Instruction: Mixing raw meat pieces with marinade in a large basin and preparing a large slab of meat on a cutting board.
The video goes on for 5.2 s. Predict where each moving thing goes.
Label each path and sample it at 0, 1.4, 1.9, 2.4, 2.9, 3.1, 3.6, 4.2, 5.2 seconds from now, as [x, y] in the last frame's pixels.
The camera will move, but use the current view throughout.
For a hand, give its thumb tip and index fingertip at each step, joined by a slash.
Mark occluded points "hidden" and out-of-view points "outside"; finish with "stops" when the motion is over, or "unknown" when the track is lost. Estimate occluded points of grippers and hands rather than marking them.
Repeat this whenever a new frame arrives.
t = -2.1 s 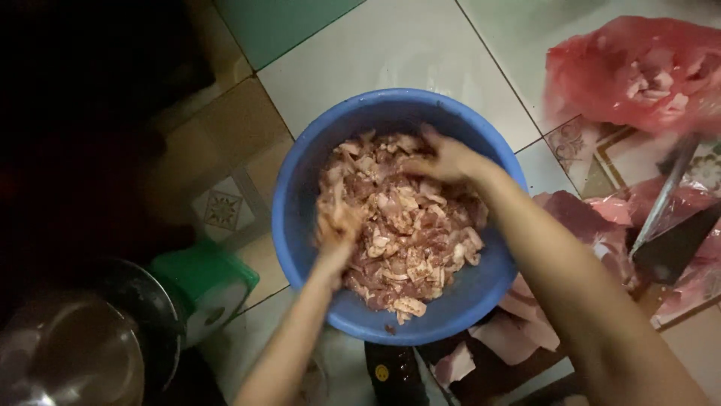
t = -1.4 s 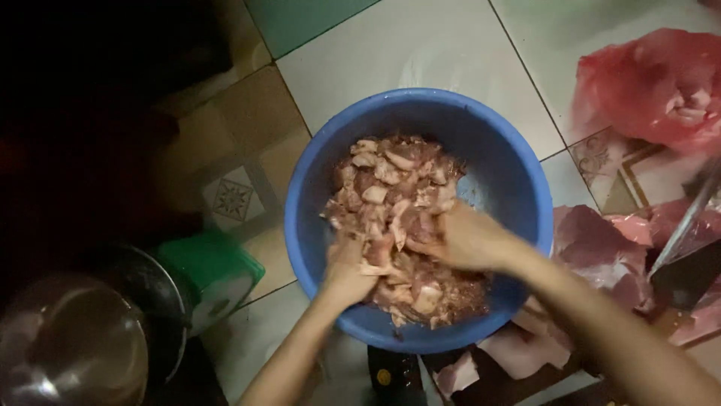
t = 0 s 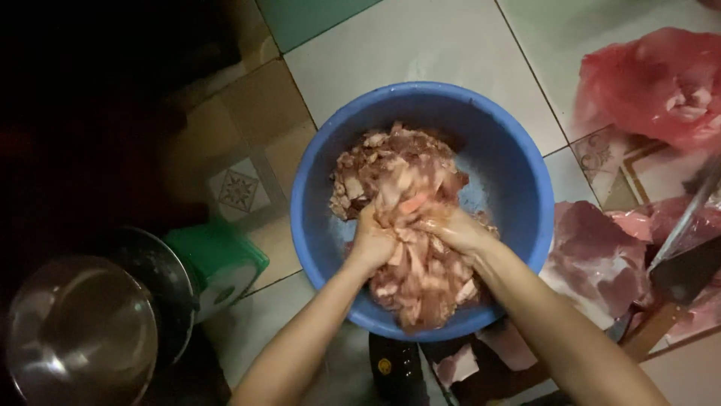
pile of marinated raw meat pieces: [410, 223] [403, 221] [404, 221] [398, 205] [382, 192] [395, 189] [395, 193] [396, 188] [396, 198]
left hand: [408, 227]/[409, 210] [412, 233]/[367, 196] [383, 180]/[371, 163] [412, 256]/[376, 212] [370, 183]/[350, 155] [398, 258]/[393, 251] [409, 232]/[391, 211] [418, 269]/[402, 266] [429, 277]/[430, 271]
right hand: [414, 231]/[403, 226] [411, 216]/[413, 199] [399, 169]/[403, 151] [404, 240]/[415, 220] [410, 160]/[419, 125] [451, 197]/[474, 189] [426, 213]/[430, 206] [411, 245]/[428, 244] [412, 253]/[411, 249]

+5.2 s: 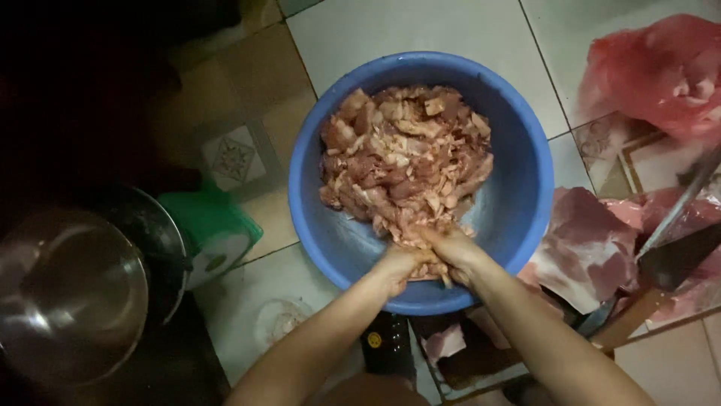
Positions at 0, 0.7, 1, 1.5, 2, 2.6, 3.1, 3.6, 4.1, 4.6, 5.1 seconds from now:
pile of marinated raw meat pieces: [407, 169] [413, 165] [413, 166] [408, 169] [410, 175] [410, 184] [415, 175] [402, 190] [398, 180] [410, 185] [415, 172]
left hand: [434, 251]/[436, 245] [358, 187]/[358, 158] [355, 185]/[343, 142] [328, 205]/[333, 172] [329, 197]/[330, 182] [384, 161]/[342, 136] [376, 146]/[364, 148] [408, 202]/[372, 181] [381, 215]/[372, 180] [397, 153]/[382, 126] [388, 160]/[325, 132]
right hand: [420, 226]/[418, 223] [429, 189]/[392, 167] [470, 164]/[457, 159] [421, 184]/[412, 177] [428, 251]/[395, 234] [373, 118]/[394, 89] [390, 169]/[387, 163] [414, 191]/[415, 169] [431, 211]/[445, 193] [392, 142]/[390, 113] [422, 135]/[440, 85]

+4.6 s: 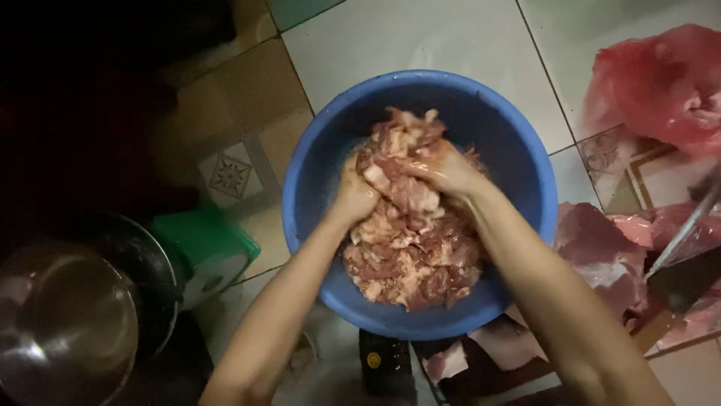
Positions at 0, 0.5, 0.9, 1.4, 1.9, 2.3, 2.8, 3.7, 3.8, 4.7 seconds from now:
left hand: [398, 180]/[382, 153] [389, 189]/[326, 161] [406, 219]/[399, 200] [335, 230]/[345, 205] [340, 230]/[342, 209] [344, 232]/[345, 217] [364, 232]/[355, 214] [376, 195]/[365, 186] [353, 182]/[370, 187] [368, 154]/[368, 163]
right hand: [392, 173]/[390, 142] [422, 163]/[438, 113] [408, 215]/[405, 204] [398, 175]/[396, 142] [448, 201]/[456, 187] [384, 201]/[386, 197] [459, 236]/[451, 217] [416, 190]/[429, 196] [407, 189]/[386, 167] [383, 155]/[384, 144]

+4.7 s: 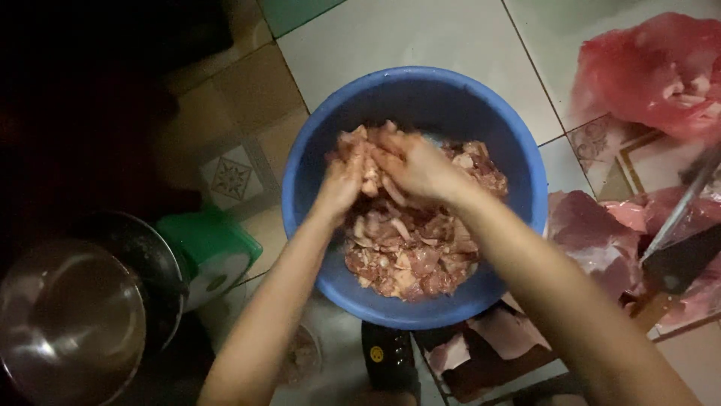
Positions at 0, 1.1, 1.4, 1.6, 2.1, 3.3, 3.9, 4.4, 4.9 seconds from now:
pile of marinated raw meat pieces: [417, 212] [399, 205] [401, 212] [402, 201] [394, 195] [403, 195] [393, 187] [402, 182] [402, 193]
left hand: [360, 155]/[361, 164] [374, 219]/[328, 205] [407, 259]/[393, 218] [385, 223]/[381, 207] [412, 252]/[386, 230] [399, 240]/[403, 221] [420, 249]/[430, 249] [362, 212]/[362, 205] [417, 268]/[406, 274]
right hand: [374, 155]/[376, 145] [418, 173]/[443, 119] [407, 249]/[404, 228] [413, 213]/[404, 204] [412, 229]/[432, 213] [414, 220]/[412, 204] [410, 241]/[421, 229] [437, 157]/[438, 167] [418, 242]/[416, 238]

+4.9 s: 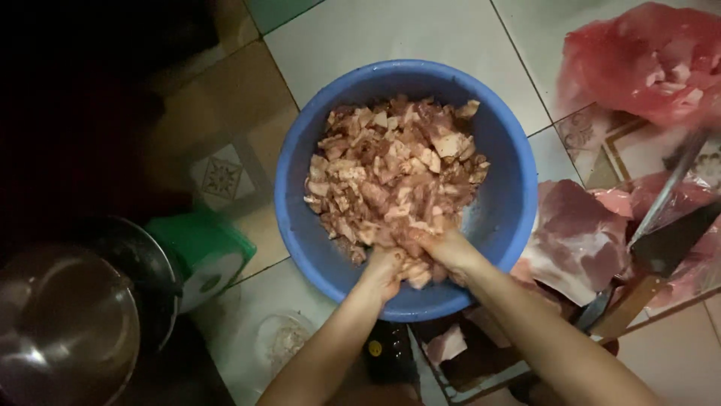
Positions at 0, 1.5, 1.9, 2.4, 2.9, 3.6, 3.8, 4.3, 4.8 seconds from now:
pile of marinated raw meat pieces: [397, 183] [403, 201] [400, 199] [389, 211] [392, 199] [381, 194] [389, 198] [388, 205] [385, 192]
left hand: [412, 257]/[402, 263] [373, 175]/[322, 136] [348, 187]/[346, 159] [389, 214]/[363, 200] [349, 178]/[346, 184] [369, 218]/[368, 210] [348, 207]/[333, 176] [398, 246]/[393, 233] [353, 191]/[352, 186]
right hand: [413, 232]/[411, 227] [344, 154]/[362, 123] [364, 173]/[371, 158] [385, 203]/[385, 176] [370, 155]/[372, 148] [391, 207]/[391, 215] [389, 138]/[395, 161] [395, 241]/[406, 244] [400, 173]/[388, 146]

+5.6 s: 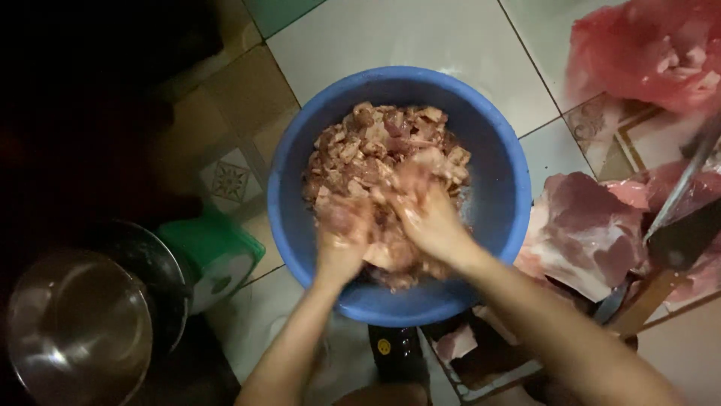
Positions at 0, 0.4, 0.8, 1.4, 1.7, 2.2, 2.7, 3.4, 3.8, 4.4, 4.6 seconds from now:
pile of marinated raw meat pieces: [388, 189] [383, 188] [385, 189] [380, 197] [372, 199] [374, 201] [369, 209] [360, 211] [373, 202] [383, 200] [384, 198]
left hand: [368, 205]/[364, 215] [406, 251]/[383, 239] [388, 254]/[383, 226] [337, 245]/[336, 224] [335, 249]/[334, 235] [329, 253]/[327, 241] [328, 254]/[326, 245] [312, 255]/[299, 243] stops
right hand: [390, 198]/[386, 196] [430, 202]/[463, 188] [403, 231]/[399, 230] [416, 278]/[395, 256] [405, 158]/[399, 139] [397, 246]/[381, 227] [377, 266]/[374, 236] [330, 222]/[318, 165] [395, 221]/[382, 209] [347, 234]/[338, 213] [400, 268]/[397, 236]

